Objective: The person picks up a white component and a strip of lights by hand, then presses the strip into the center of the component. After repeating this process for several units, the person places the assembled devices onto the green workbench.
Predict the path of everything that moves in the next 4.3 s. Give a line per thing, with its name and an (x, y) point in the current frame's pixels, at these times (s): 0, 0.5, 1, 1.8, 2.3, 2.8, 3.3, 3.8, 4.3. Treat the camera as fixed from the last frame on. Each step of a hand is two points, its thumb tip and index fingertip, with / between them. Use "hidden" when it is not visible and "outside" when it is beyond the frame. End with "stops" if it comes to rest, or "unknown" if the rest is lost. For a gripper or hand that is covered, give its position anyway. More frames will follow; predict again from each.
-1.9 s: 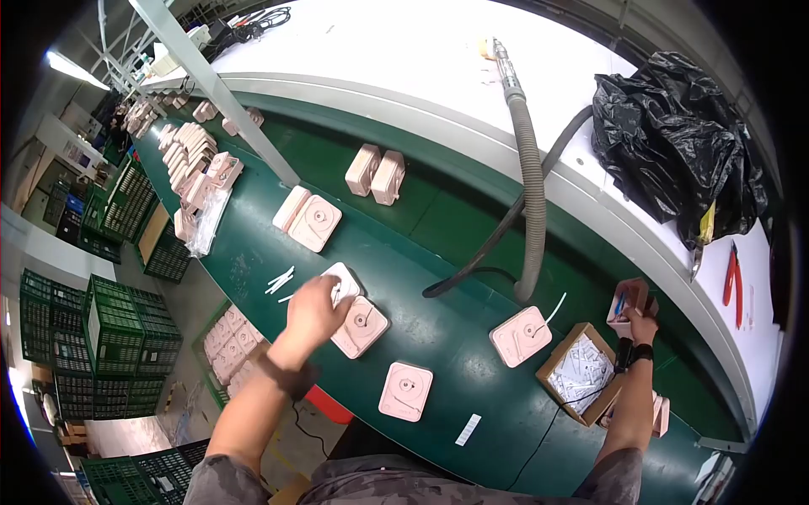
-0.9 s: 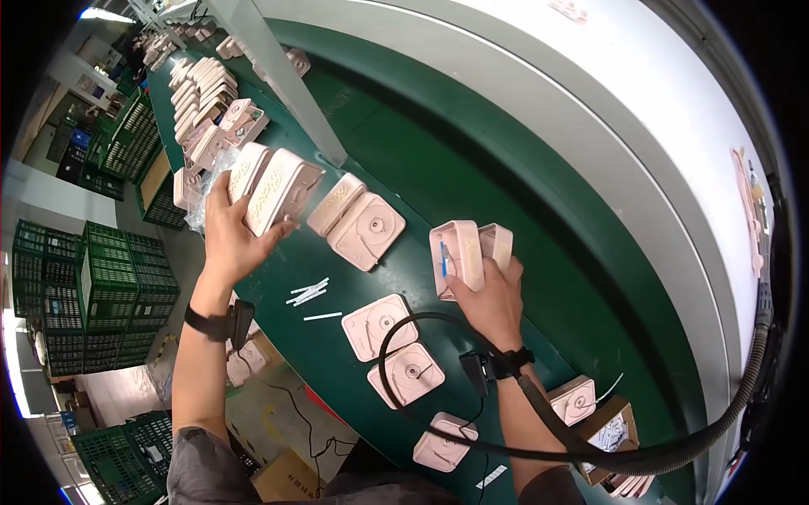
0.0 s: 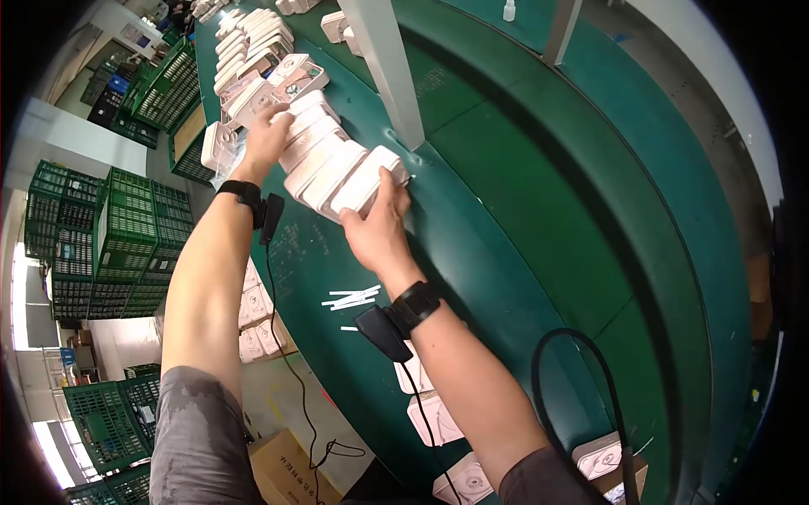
pair of pink device housings: (307, 120) (290, 132) (290, 132) (290, 132) (290, 132) hidden hidden hidden hidden
pair of pink device housings: (368, 184) (345, 173) stops
pair of pink device housings: (324, 164) (310, 152) (310, 152) (310, 152) (310, 152) hidden hidden hidden hidden
bunch of white light strips: (351, 298) (351, 298) (351, 298) (351, 298) (375, 327) (358, 262) (356, 411) outside outside
left hand: (287, 120)/(293, 113) (337, 288)/(308, 261) (336, 275)/(303, 250) (329, 275)/(300, 248) (357, 306)/(363, 274) (341, 244)/(349, 226) (352, 351)/(355, 353) outside/(461, 504) outside
right hand: (348, 214)/(388, 173) (359, 504)/(345, 489) unknown

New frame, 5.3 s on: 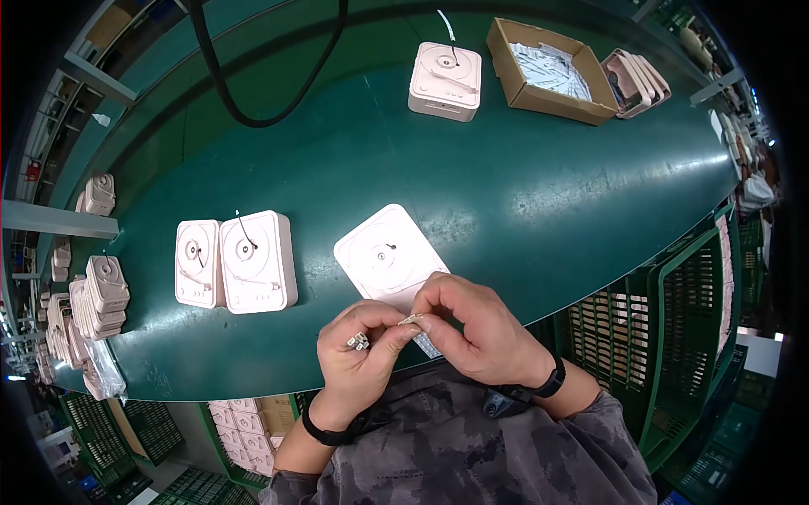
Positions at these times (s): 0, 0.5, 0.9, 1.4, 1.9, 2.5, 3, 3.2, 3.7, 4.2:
pink turntable-style device: (389, 258) (389, 258) (389, 258) (389, 258) (389, 258) (389, 258) (389, 258) (389, 258) (389, 258) (410, 262)
bunch of white light strips: (358, 342) (326, 348) (337, 328) (388, 392) (347, 314) (386, 317) (386, 316) (366, 318) (373, 328) (369, 296)
panel of white light strips: (422, 336) (416, 364) (415, 329) hidden hidden hidden hidden hidden hidden hidden
white light strip: hidden (461, 265) (408, 287) (420, 296) (382, 304) (414, 292) (435, 285) (442, 282) (380, 283) (417, 248)
left hand: (413, 326)/(402, 319) (396, 335)/(381, 325) (407, 314)/(395, 308) (414, 325)/(396, 329) (344, 283)/(366, 287) (351, 274)/(384, 258) (361, 272)/(384, 262) (335, 278)/(361, 276) (389, 297)/(378, 283) (399, 271)/(394, 259)
right hand: (420, 317)/(420, 311) (468, 234)/(462, 235) (416, 297)/(411, 288) (422, 283)/(419, 281) (390, 300)/(384, 295) (376, 285)/(366, 264) (385, 274)/(382, 260) (412, 242)/(406, 239) (405, 275)/(401, 257) (425, 253)/(425, 243)

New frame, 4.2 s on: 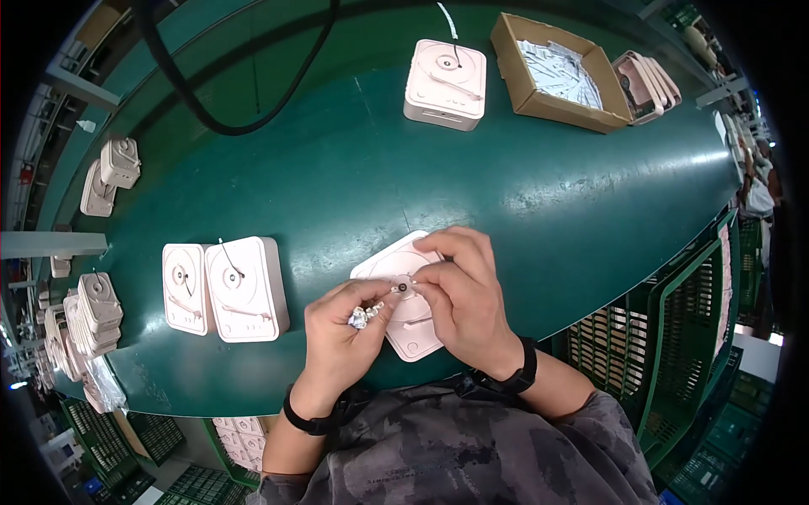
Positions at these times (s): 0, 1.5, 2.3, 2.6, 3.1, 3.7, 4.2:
pink turntable-style device: (404, 293) (442, 286) (446, 278) (440, 271) (447, 271) (642, 185) (642, 185)
pink turntable-style device: (247, 289) (247, 289) (247, 289) (247, 289) (247, 289) (243, 292) (342, 258)
pink turntable-style device: (445, 85) (445, 85) (445, 85) (445, 85) (445, 85) (445, 85) (544, 197)
bunch of white light strips: (363, 316) (383, 299) (408, 325) (422, 334) (417, 318) (235, 334) (365, 314)
white light strip: (412, 283) (437, 278) (445, 280) (445, 277) (444, 272) (631, 137) (631, 137)
left hand: (393, 297)/(388, 285) (397, 303)/(405, 288) (399, 310)/(412, 287) (407, 311)/(420, 286) (407, 296)/(415, 277) (233, 319)/(230, 295) (350, 311)/(352, 283)
right hand: (421, 279)/(421, 269) (425, 284)/(428, 275) (438, 295)/(438, 285) (434, 300)/(438, 284) (428, 307)/(437, 271) (494, 174)/(516, 103) (550, 242)/(554, 199)

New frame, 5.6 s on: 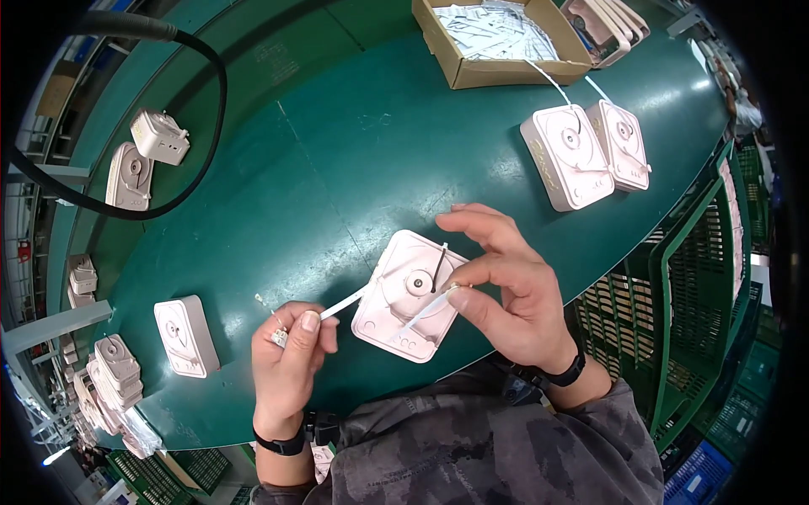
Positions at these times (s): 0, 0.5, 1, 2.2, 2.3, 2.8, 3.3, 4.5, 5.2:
pink turntable-style device: (410, 295) (410, 295) (410, 295) (410, 295) (410, 295) (410, 295) (410, 295) (410, 295) (435, 283)
bunch of white light strips: (298, 326) (399, 344) (379, 269) (377, 274) (391, 269) (395, 272) (402, 267) (419, 281) (390, 283)
white light strip: (430, 307) (426, 329) (435, 280) (431, 257) (431, 254) hidden hidden hidden (440, 248)
left hand: (312, 310)/(332, 315) (409, 345)/(412, 340) (399, 287)/(399, 288) (402, 277)/(405, 267) (405, 278)/(408, 268) (404, 279)/(407, 268) (409, 279)/(414, 268) (409, 291)/(423, 266) (396, 284)/(403, 267)
right hand: (457, 291)/(452, 285) (442, 304)/(439, 298) (442, 289)/(435, 277) (443, 267)/(439, 258) (441, 269)/(438, 258) (445, 270)/(437, 258) (440, 272)/(440, 262) (447, 274)/(445, 259) (468, 260)/(468, 250)

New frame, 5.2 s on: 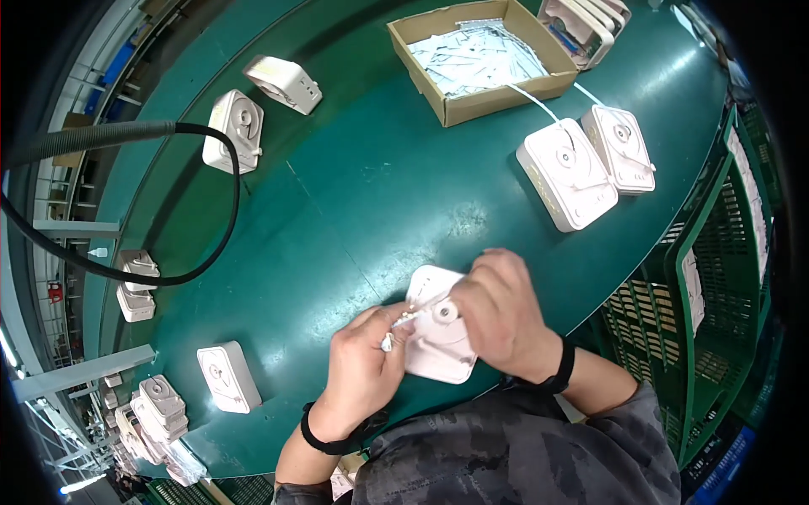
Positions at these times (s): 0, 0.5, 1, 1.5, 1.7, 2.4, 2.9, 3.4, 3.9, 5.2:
pink turntable-style device: (440, 323) (603, 136) (634, 148) stops
pink turntable-style device: (283, 83) (283, 83) (279, 75) (342, 207) (362, 241) (363, 332) (363, 321) (363, 321) (360, 333) (368, 334)
pink turntable-style device: (234, 131) (234, 131) (234, 131) (233, 126) (243, 171) (259, 362) stops
bunch of white light strips: (397, 328) (318, 341) (288, 295) (289, 336) (289, 351) (293, 397) (327, 385) (352, 381) (329, 330) (347, 343)
white light strip: (431, 303) (569, 104) (595, 91) (595, 91) (595, 91) hidden hidden hidden hidden hidden
white light strip: hidden hidden hidden hidden hidden hidden (378, 364) (399, 351) (357, 315) hidden
left hand: (403, 328)/(407, 313) (331, 337)/(344, 339) (300, 295)/(301, 290) (246, 140)/(218, 151) (240, 188)/(235, 197) (297, 399)/(312, 400) (339, 383)/(354, 386) (360, 364)/(348, 356) (344, 322)/(335, 317) (360, 336)/(354, 325)
right hand: (466, 302)/(464, 294) (591, 160)/(591, 153) (286, 85)/(311, 38) (370, 256)/(354, 222) (386, 292)/(370, 264) (385, 382)/(359, 359) (385, 349)/(380, 345) (362, 362)/(361, 356) (369, 315)/(370, 311) (374, 326)/(379, 325)

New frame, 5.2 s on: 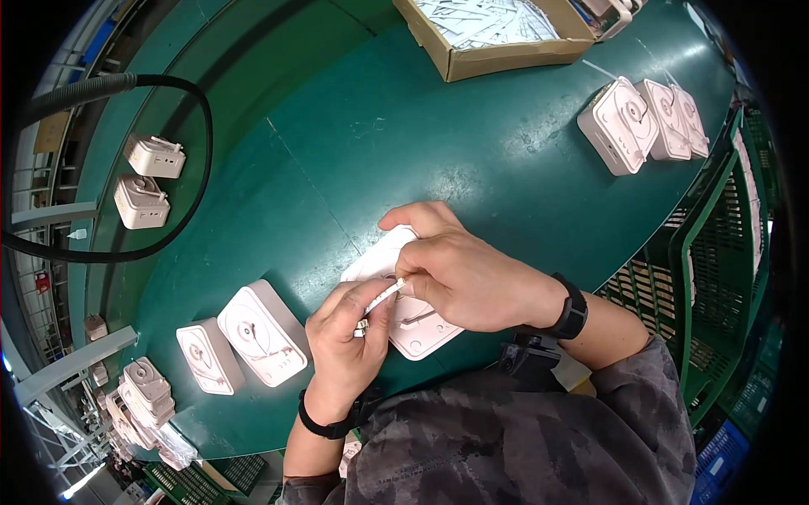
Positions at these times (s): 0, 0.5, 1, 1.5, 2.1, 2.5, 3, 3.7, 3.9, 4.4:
pink turntable-style device: (404, 293) (406, 294) (407, 294) (406, 298) (409, 298) (407, 298) (408, 296) (560, 148) stops
pink turntable-style device: (263, 332) (263, 332) (263, 332) (263, 332) (263, 332) (263, 332) (263, 332) (275, 321) (287, 306) (175, 326)
pink turntable-style device: (155, 155) (155, 155) (155, 155) (155, 155) (155, 155) (155, 155) (155, 155) (155, 155) (193, 81) (219, 144)
bunch of white light strips: (377, 304) (375, 298) (376, 301) (373, 301) (387, 302) (380, 295) (389, 298) (246, 333) (274, 306) (183, 328)
left hand: (392, 296)/(388, 282) (389, 297)/(384, 284) (388, 299)/(388, 284) (384, 298)/(388, 282) (387, 296)/(396, 275) (386, 294)/(391, 276) (391, 293)/(397, 278) (254, 322)/(245, 315) (263, 308)/(250, 297) (192, 331)/(182, 319)
right hand: (410, 284)/(415, 282) (407, 286)/(416, 281) (415, 279)/(414, 274) (419, 281)/(414, 272) (419, 280)/(411, 278) (415, 281)/(410, 277) (415, 283)/(409, 280) (419, 97)/(403, 45) (258, 53)/(268, 9) (316, 165)/(310, 120)

